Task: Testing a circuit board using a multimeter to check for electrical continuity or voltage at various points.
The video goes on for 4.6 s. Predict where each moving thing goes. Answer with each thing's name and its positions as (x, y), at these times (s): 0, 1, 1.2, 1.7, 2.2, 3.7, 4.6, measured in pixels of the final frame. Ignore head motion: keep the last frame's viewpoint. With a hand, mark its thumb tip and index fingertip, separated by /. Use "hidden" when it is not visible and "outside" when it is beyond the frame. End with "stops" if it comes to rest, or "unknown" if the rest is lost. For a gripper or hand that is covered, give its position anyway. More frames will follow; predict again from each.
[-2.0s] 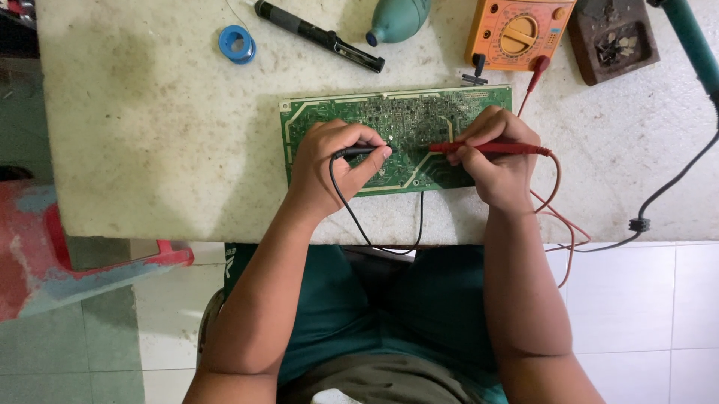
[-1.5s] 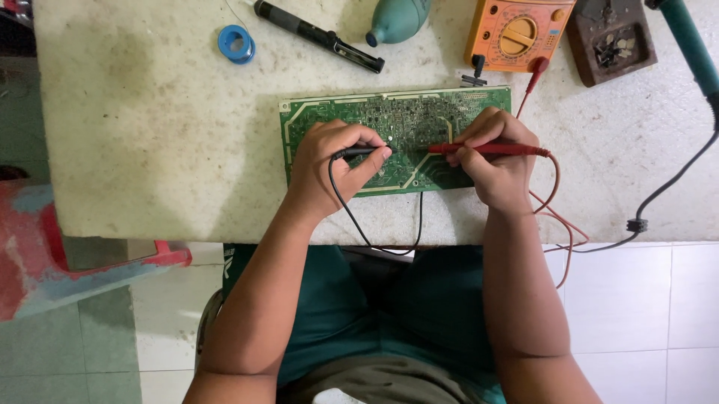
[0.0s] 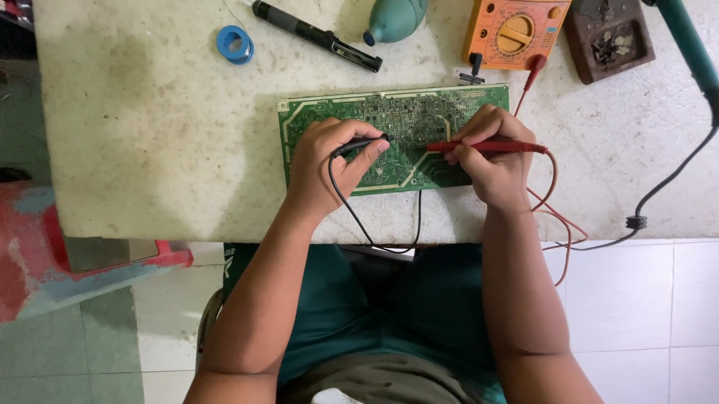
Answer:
black multimeter probe: (361, 143) (361, 144) (361, 143) (360, 144) (345, 145) (351, 138) (352, 137)
left hand: (385, 142)/(381, 136) (386, 141)/(380, 138) (386, 142)/(380, 138) (385, 142)/(379, 138) (366, 137)/(361, 136) (375, 131)/(369, 129) (375, 130)/(368, 130)

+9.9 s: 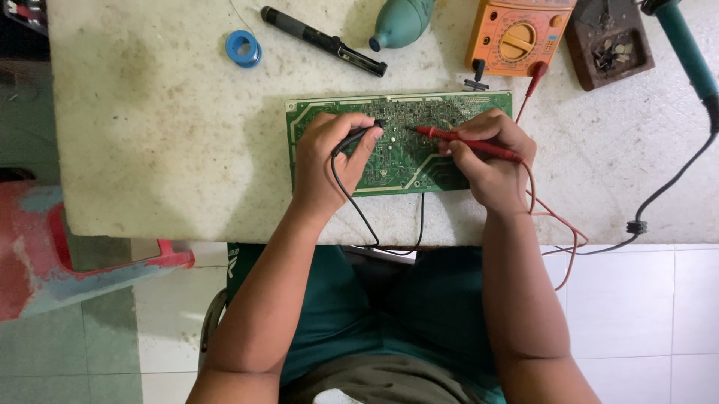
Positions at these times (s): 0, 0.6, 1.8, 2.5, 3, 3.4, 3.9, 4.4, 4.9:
red multimeter probe: (469, 143) (463, 139) (464, 138) (464, 138) (462, 137) (490, 139) (487, 193) (482, 275) (494, 120)
black multimeter probe: (358, 134) (358, 133) (347, 138) stops
left hand: (379, 130)/(371, 123) (379, 129)/(371, 124) (367, 129)/(357, 133) (368, 129)/(359, 134) (368, 126)/(357, 132) (366, 125)/(354, 130) (365, 123)/(355, 129) (370, 121)/(359, 126) (367, 130)/(357, 131)
right hand: (446, 142)/(461, 137) (447, 138)/(455, 132) (444, 138)/(454, 132) (444, 139)/(454, 133) (445, 137)/(455, 131) (515, 133)/(505, 132) unknown

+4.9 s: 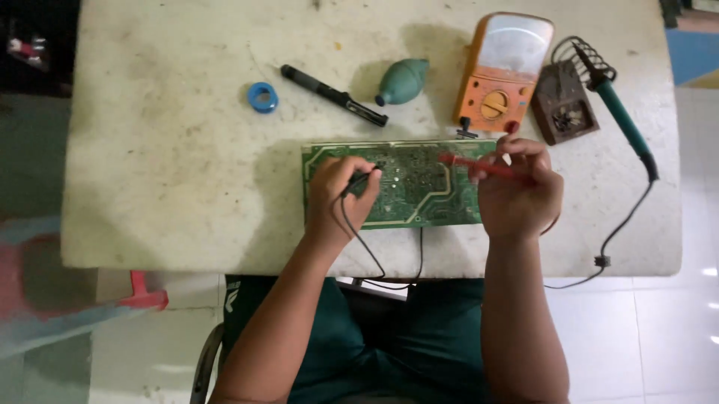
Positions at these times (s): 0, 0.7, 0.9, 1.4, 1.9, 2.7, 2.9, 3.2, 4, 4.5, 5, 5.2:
red multimeter probe: (485, 166) (455, 160) stops
right hand: (540, 160)/(509, 150) (440, 161)/(458, 160) (440, 161)/(456, 161) (438, 160)/(454, 160) stops

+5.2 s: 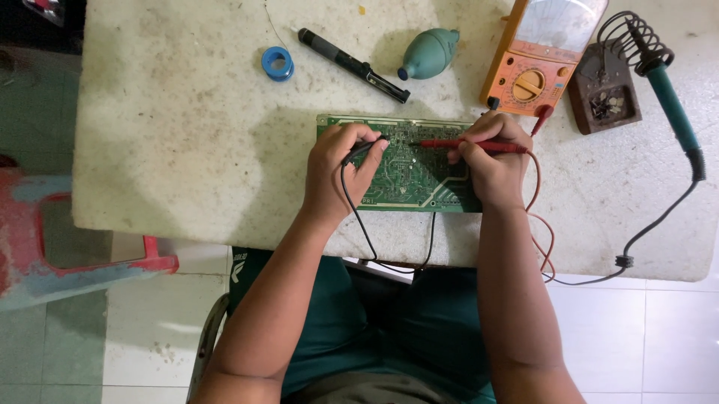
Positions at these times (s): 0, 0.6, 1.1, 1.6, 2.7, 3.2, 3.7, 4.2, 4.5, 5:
red multimeter probe: (472, 145) (475, 142) (475, 143) (474, 142) (475, 142) (475, 141) (475, 143) (475, 141) (474, 143) (597, 184)
right hand: (458, 143)/(472, 143) (461, 141)/(475, 142) (458, 141)/(472, 141) (458, 140)/(473, 140) (458, 141)/(472, 142) (458, 142)/(472, 141) (460, 140)/(473, 141) (457, 140)/(472, 140) (460, 138)/(476, 139) (593, 181)/(600, 186)

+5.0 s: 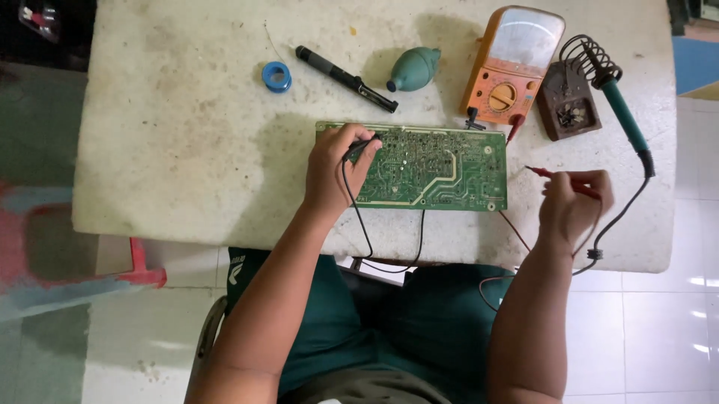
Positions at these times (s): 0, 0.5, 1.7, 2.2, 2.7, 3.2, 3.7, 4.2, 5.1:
red multimeter probe: (565, 182) (551, 200) (551, 200) (551, 200) (551, 200) (551, 200) (590, 197) (453, 138) (448, 155)
black multimeter probe: (359, 145) (359, 144) (356, 149) (362, 146) (361, 149) (315, 135) (320, 136) (326, 142) (329, 142)
left hand: (379, 145)/(369, 140) (377, 144)/(367, 142) (379, 145)/(368, 142) (383, 140)/(370, 140) (380, 143)/(370, 142) (342, 129)/(336, 127) (346, 133)/(337, 132) (350, 143)/(339, 139) (353, 140)/(342, 138)
right hand: (562, 181)/(569, 184) (521, 201)/(550, 196) (389, 374)/(361, 333) unknown

